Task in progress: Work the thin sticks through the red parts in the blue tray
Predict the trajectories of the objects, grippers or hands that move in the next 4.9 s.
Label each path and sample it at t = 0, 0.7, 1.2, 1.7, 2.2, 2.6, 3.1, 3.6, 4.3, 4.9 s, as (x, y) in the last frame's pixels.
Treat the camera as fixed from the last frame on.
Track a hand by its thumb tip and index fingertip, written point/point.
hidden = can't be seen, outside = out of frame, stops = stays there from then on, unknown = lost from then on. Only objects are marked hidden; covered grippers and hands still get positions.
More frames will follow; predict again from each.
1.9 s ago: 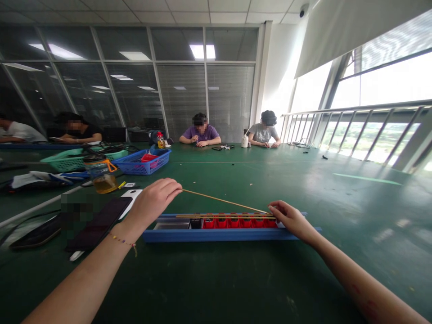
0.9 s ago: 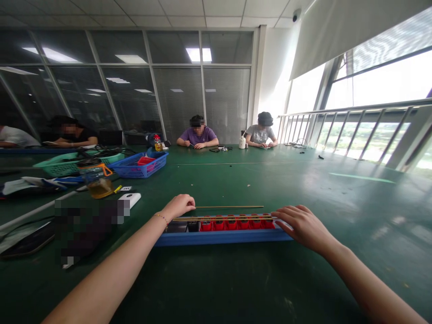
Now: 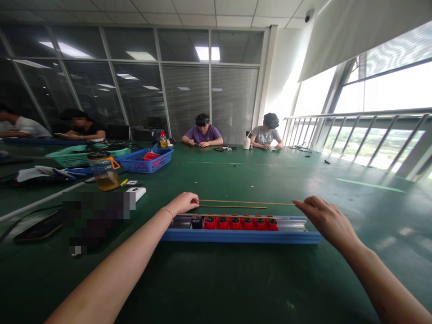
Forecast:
thin wooden stick: (231, 207) (232, 207) (233, 207) (232, 207) (232, 208) (233, 207) (231, 208) (230, 208) (235, 197) (234, 213)
thin wooden stick: (247, 202) (233, 207) (233, 207) (232, 207) (232, 208) (233, 207) (231, 208) (230, 208) (235, 197) (234, 213)
thin wooden stick: (227, 216) (227, 216) (227, 216) (227, 215) (259, 203) (238, 206) (231, 208) (230, 208) (235, 197) (234, 214)
left hand: (190, 199)/(188, 200) (192, 202)/(188, 201) (192, 201)/(189, 201) (192, 200)/(189, 201) (192, 201)/(189, 201) (194, 201)/(190, 201) (192, 203)/(189, 202) (191, 201)/(191, 202) (193, 192)/(193, 193) (190, 201)/(190, 204)
right hand: (298, 205)/(283, 196) (257, 202)/(255, 204) (256, 197)/(255, 199) (265, 212)/(266, 211) (292, 194)/(290, 195) (269, 201)/(267, 202) (254, 201)/(251, 201) (255, 202)/(249, 202) (264, 193)/(257, 193) (262, 202)/(259, 206)

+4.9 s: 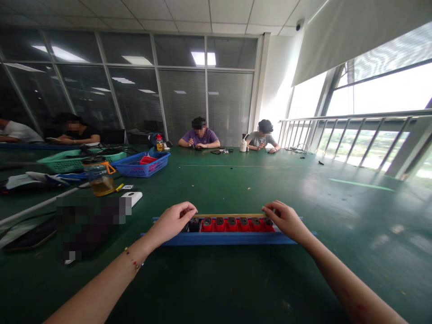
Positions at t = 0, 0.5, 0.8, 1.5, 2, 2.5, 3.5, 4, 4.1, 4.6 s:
thin wooden stick: (229, 214) (228, 215) (229, 217) (228, 217) (228, 215) (209, 194) (229, 207) stops
thin wooden stick: (229, 215) (228, 216) (229, 218) (228, 219) (228, 219) (228, 217) (248, 203) (236, 207) (233, 207) (228, 208)
left hand: (187, 204)/(187, 207) (185, 206)/(186, 207) (187, 207)/(187, 210) (184, 208)/(180, 215) (181, 204)/(181, 207) (165, 183)/(164, 182) (188, 202)/(188, 203) (191, 198)/(185, 205) (191, 200)/(186, 205) (188, 203)/(187, 204)
right hand: (256, 203)/(254, 207) (254, 207)/(253, 209) (254, 208)/(250, 209) (256, 210)/(253, 210) (261, 213)/(256, 210) (270, 213)/(263, 210) (286, 197)/(278, 192) (268, 200)/(262, 202) (260, 200)/(255, 202) (251, 196)/(249, 197)

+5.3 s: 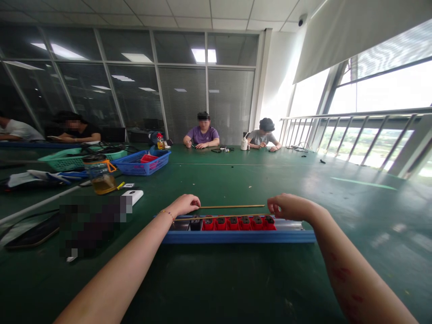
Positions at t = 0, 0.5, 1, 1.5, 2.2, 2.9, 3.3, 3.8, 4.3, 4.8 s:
thin wooden stick: (230, 206) (231, 206) (229, 208) (227, 208) (229, 208) (228, 197) (228, 204) (224, 210) (230, 213) (229, 215)
thin wooden stick: (230, 206) (231, 206) (229, 208) (228, 208) (229, 208) (228, 198) (228, 208) (224, 210) (230, 215) (229, 217)
thin wooden stick: (225, 217) (252, 201) (228, 206) (228, 208) (229, 208) (228, 199) (228, 209) (224, 211) (230, 216) (229, 218)
left hand: (190, 202)/(190, 202) (191, 201)/(190, 202) (195, 203)/(190, 204) (192, 203)/(190, 203) (188, 203)/(191, 204) (190, 190)/(193, 190) (185, 196)/(184, 194) (176, 187)/(180, 192) (189, 200)/(189, 205) (186, 202)/(183, 208)
right hand: (270, 208)/(264, 209) (292, 192)/(288, 194) (252, 199)/(249, 201) (247, 202)/(243, 200) (249, 203)/(245, 203) (246, 198)/(248, 201) (256, 206)/(263, 216) (254, 209)/(263, 218) (254, 201)/(263, 211) (254, 202)/(258, 209)

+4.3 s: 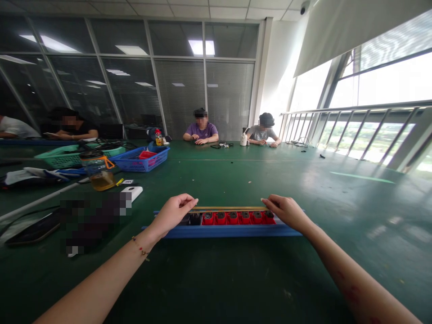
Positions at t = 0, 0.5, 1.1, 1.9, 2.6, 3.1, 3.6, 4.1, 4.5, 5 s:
thin wooden stick: (229, 207) (229, 210) (229, 211) (227, 208) (222, 191) (226, 202) stops
thin wooden stick: (229, 210) (229, 211) (229, 213) (227, 212) (227, 212) (227, 212) (236, 205) (243, 201) (231, 203) (228, 203)
left hand: (188, 195)/(188, 200) (185, 197)/(182, 203) (186, 197)/(183, 206) (181, 199)/(182, 200) (176, 182)/(176, 183) (184, 196)/(184, 197) (182, 197)/(184, 198) (183, 197)/(185, 198) stops
right hand: (254, 196)/(262, 205) (254, 196)/(257, 203) (256, 199)/(252, 203) (258, 202)/(257, 204) (267, 206)/(266, 208) (266, 205)/(265, 211) (273, 188)/(274, 197) (278, 188)/(279, 198) (259, 198)/(260, 199) (252, 199)/(251, 199)

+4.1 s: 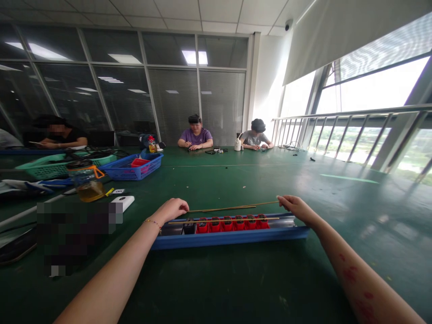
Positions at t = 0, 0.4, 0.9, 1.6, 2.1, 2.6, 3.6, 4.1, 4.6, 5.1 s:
thin wooden stick: (221, 209) (223, 210) (221, 210) (223, 210) (222, 211) (223, 210) (219, 209) (225, 194) (226, 211) (227, 213)
thin wooden stick: (236, 207) (225, 210) (221, 210) (223, 210) (222, 209) (223, 209) (219, 209) (225, 194) (226, 212) (227, 214)
thin wooden stick: (217, 221) (217, 221) (217, 221) (218, 218) (232, 200) (224, 206) (219, 209) (225, 194) (226, 213) (227, 216)
left hand: (176, 206)/(178, 207) (176, 206)/(179, 207) (179, 207)/(178, 207) (178, 206)/(179, 206) (177, 206)/(179, 206) (182, 208)/(179, 207) (174, 207)/(177, 207) (181, 195)/(185, 194) (177, 208)/(178, 209) (177, 208)/(177, 210)
right hand: (268, 193)/(270, 202) (252, 203)/(253, 204) (245, 205)/(245, 204) (264, 217)/(254, 211) (270, 190)/(266, 191) (253, 198)/(250, 200) (242, 203)/(238, 203) (248, 188)/(243, 187) (253, 206)/(249, 205) (252, 209)/(247, 202)

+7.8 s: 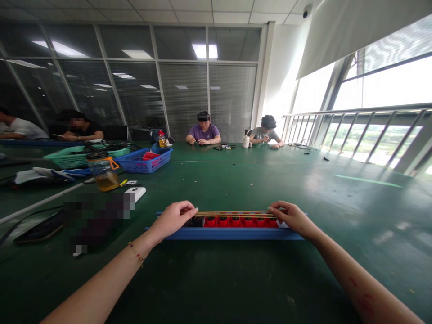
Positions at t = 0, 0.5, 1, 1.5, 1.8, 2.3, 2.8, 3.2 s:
thin wooden stick: (234, 212) (228, 205) (215, 190) (226, 204) (228, 205) (231, 208) stops
thin wooden stick: (234, 214) (227, 213) (227, 213) (228, 213) (238, 208) (249, 194) (232, 205) (232, 207)
left hand: (188, 204)/(187, 209) (180, 192)/(181, 189) (164, 167)/(164, 167) (181, 190)/(181, 189) (186, 198)/(184, 199) (185, 201)/(188, 202) stops
right hand: (261, 204)/(260, 207) (260, 206)/(259, 209) (262, 207)/(264, 209) (264, 206)/(267, 213) (273, 194)/(274, 203) (276, 185)/(275, 193) (252, 200)/(250, 199) (257, 199)/(254, 199)

